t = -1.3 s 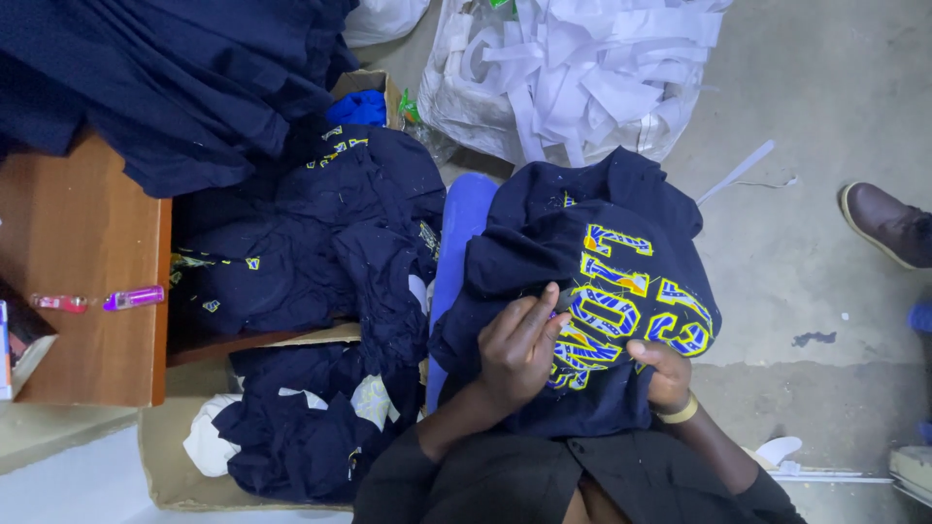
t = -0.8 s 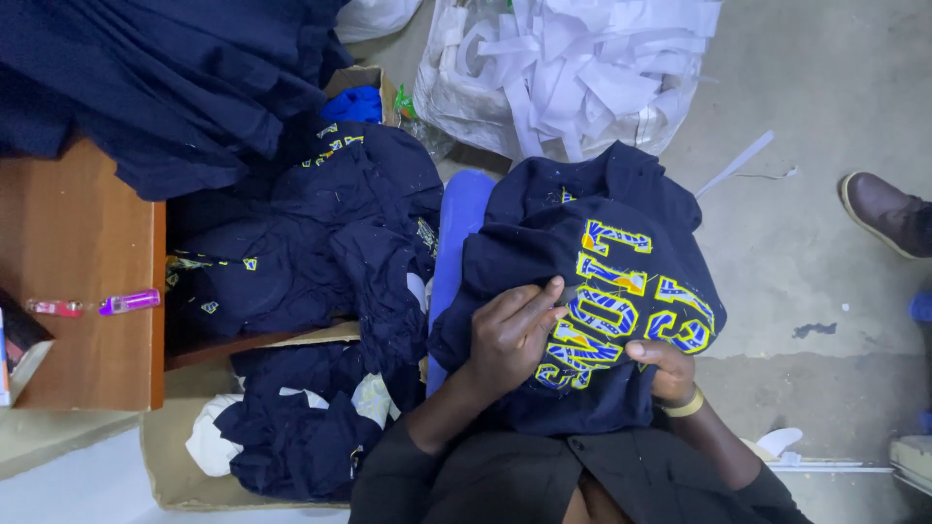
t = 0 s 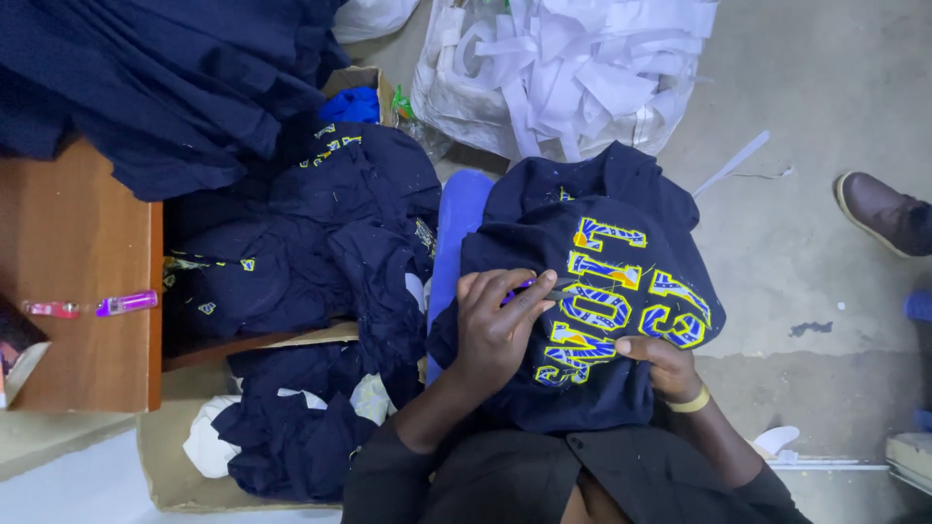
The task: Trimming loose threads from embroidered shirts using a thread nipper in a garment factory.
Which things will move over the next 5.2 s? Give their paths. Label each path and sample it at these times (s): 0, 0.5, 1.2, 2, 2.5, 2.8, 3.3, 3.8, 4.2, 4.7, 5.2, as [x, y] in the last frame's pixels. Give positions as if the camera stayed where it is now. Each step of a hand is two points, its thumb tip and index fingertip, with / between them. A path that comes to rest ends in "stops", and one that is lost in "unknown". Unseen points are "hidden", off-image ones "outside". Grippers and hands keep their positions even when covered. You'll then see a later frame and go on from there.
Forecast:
purple thread nipper: [533, 293] [538, 284] [544, 286] [542, 291] [547, 288] [546, 287] [545, 287] [549, 298] [546, 284] stops
left hand: [551, 303]/[552, 275] [557, 297]/[562, 280] [556, 293]/[559, 274] [558, 307]/[563, 290] [556, 304]/[563, 284] [557, 304]/[565, 288] [560, 294]/[567, 286] [569, 314]/[575, 292] [559, 297]/[565, 277] stops
right hand: [618, 334]/[618, 297] [622, 333]/[615, 299] [619, 337]/[613, 305] [608, 333]/[607, 301] [599, 339]/[600, 307] [603, 336]/[599, 306] [606, 336]/[602, 308] [596, 341]/[598, 316] [604, 340]/[605, 311] stops

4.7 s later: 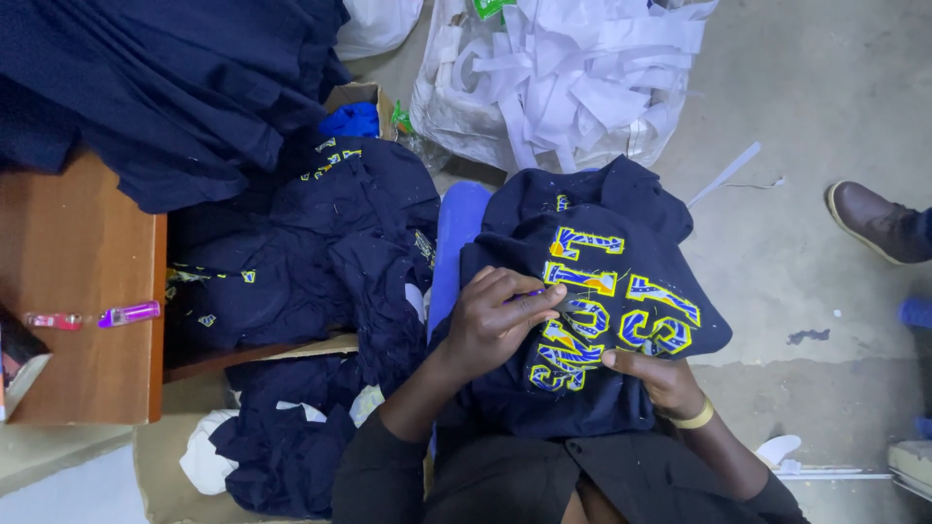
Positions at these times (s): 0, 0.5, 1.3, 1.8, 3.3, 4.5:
purple thread nipper: [543, 294] [542, 297] [542, 301] [550, 307] [553, 326] [535, 306]
left hand: [555, 313]/[564, 290] [556, 310]/[563, 290] [562, 315]/[569, 289] [566, 316]/[575, 300] [579, 325]/[572, 304] [553, 314]/[556, 296]
right hand: [605, 350]/[604, 321] [600, 349]/[600, 325] [593, 355]/[593, 337] [590, 356]/[588, 338] [598, 353]/[604, 318] [603, 348]/[604, 315]

